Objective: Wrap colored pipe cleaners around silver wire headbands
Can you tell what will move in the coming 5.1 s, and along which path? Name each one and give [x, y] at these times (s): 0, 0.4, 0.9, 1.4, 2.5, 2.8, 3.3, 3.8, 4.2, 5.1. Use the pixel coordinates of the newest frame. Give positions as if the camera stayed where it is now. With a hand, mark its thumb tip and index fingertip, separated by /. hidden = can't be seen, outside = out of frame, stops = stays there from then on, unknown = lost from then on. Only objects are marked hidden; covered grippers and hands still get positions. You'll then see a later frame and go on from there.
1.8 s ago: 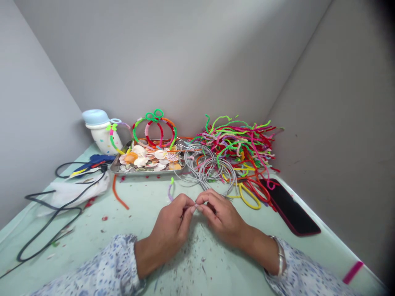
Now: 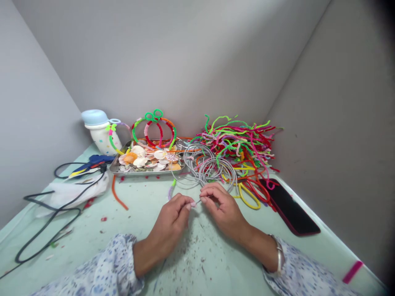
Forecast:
silver wire headband partly wrapped in green, purple and pink: [192, 205] [193, 207] [191, 206] [191, 206] [192, 206] [194, 207] [193, 205] [191, 203] [191, 204] [198, 184]
left hand: [191, 204]/[196, 210] [193, 207]/[197, 214] [192, 208]/[193, 211] [194, 207]/[193, 211] [195, 206]/[192, 213] [194, 206]/[191, 215] [191, 201]/[192, 210] [192, 205]/[192, 204] [192, 205]/[193, 200] [177, 183]/[181, 180]
right hand: [204, 197]/[201, 197] [204, 200]/[200, 200] [202, 200]/[199, 201] [202, 202]/[199, 202] [201, 205]/[199, 204] [201, 207]/[198, 206] [202, 204]/[198, 203] [203, 203]/[197, 197] [202, 203]/[196, 202] [217, 189]/[211, 184]

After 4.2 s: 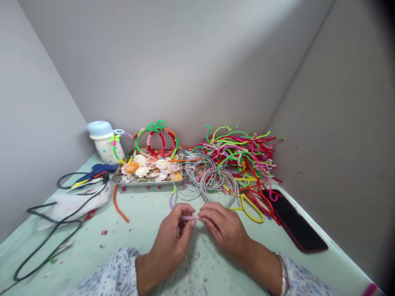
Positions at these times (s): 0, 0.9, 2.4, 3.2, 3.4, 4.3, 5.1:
silver wire headband partly wrapped in green, purple and pink: [193, 218] [200, 197] [197, 185] [197, 202] [196, 199] [196, 195] [198, 198]
left hand: [194, 220]/[195, 214] [179, 196]/[183, 192] [173, 186]/[183, 193] [190, 201]/[185, 214] [187, 197]/[187, 212] [189, 199]/[186, 214] [188, 199]/[189, 213]
right hand: [205, 218]/[198, 216] [219, 202]/[214, 197] [215, 193]/[210, 202] [208, 203]/[202, 202] [209, 202]/[204, 201] [211, 197]/[205, 196] [211, 200]/[206, 200]

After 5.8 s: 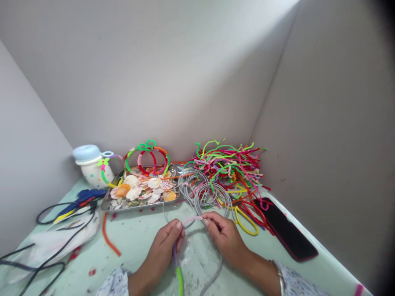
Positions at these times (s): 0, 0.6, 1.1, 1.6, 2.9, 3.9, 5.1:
silver wire headband partly wrapped in green, purple and pink: [193, 219] [193, 218] [192, 232] [192, 231] [192, 232] [194, 234] [193, 243]
left hand: [182, 222]/[184, 240] [181, 221]/[185, 236] [188, 226]/[187, 235] [188, 227]/[187, 236] [186, 226]/[188, 238] [188, 227]/[189, 239] [226, 138]/[229, 145]
right hand: [205, 221]/[200, 219] [207, 221]/[202, 217] [212, 206]/[206, 206] [214, 159]/[213, 160] [219, 158]/[216, 156] unknown

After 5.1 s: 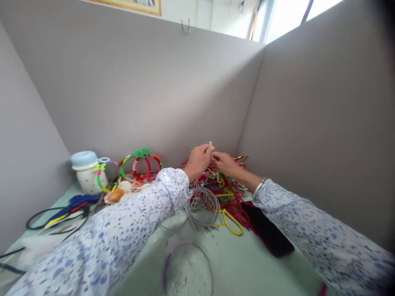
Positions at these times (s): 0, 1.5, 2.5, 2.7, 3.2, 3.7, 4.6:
pale yellow pipe cleaner: [212, 151] [174, 206] [173, 217] [177, 216] [190, 207] [198, 202] [201, 193]
left hand: [212, 146]/[215, 153] [140, 184]/[141, 185] [143, 188]/[142, 196] [144, 191]/[144, 200] [153, 200]/[157, 210] [158, 201]/[158, 216] [160, 204]/[163, 216]
right hand: [209, 160]/[208, 164] [203, 219]/[202, 234] [201, 238]/[213, 256] [208, 226]/[212, 244] [226, 205]/[225, 212] [237, 192]/[243, 205] [219, 219]/[220, 208]

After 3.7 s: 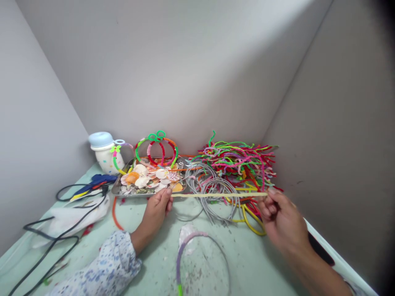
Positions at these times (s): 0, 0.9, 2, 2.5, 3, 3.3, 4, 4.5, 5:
pale yellow pipe cleaner: [217, 195] [221, 184] [238, 203] [241, 206] [239, 202] [241, 203] [234, 202] [230, 199] [227, 199]
left hand: [172, 189]/[172, 204] [174, 193]/[177, 204] [193, 212]/[192, 223] [189, 206]/[194, 222] [194, 212]/[191, 224] [195, 213]/[192, 225] [192, 210]/[189, 219] [189, 208]/[186, 220] [193, 213]/[191, 222]
right hand: [268, 189]/[275, 205] [246, 219]/[249, 207] [199, 209]/[199, 215] [199, 210]/[198, 213] [200, 210]/[199, 212] [201, 208]/[200, 211] [201, 206]/[199, 210] [205, 203]/[204, 204] [203, 205]/[202, 208]

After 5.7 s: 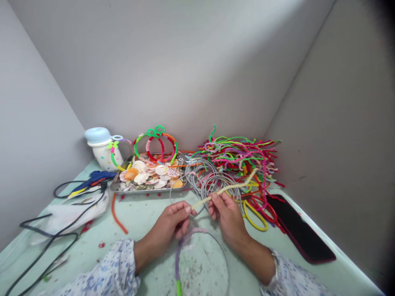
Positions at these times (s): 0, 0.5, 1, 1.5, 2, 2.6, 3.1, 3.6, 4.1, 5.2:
pale yellow pipe cleaner: [223, 190] [222, 191] [207, 200] [211, 200] [201, 210] [200, 213] [202, 212] [203, 212] [197, 216] [198, 213]
left hand: [192, 208]/[194, 216] [195, 213]/[197, 219] [199, 217]/[195, 224] [199, 219]/[194, 226] [198, 217]/[194, 226] [199, 218]/[196, 228] [200, 218]/[196, 228] [199, 219]/[194, 228] [200, 221]/[200, 229] [199, 215]/[205, 230]
right hand: [213, 193]/[209, 200] [215, 191]/[211, 201] [199, 208]/[200, 216] [204, 204]/[203, 209] [212, 196]/[210, 201] [230, 180]/[228, 184] [240, 174]/[240, 181] [245, 172]/[243, 180] [227, 179]/[230, 188] [237, 173]/[230, 179]

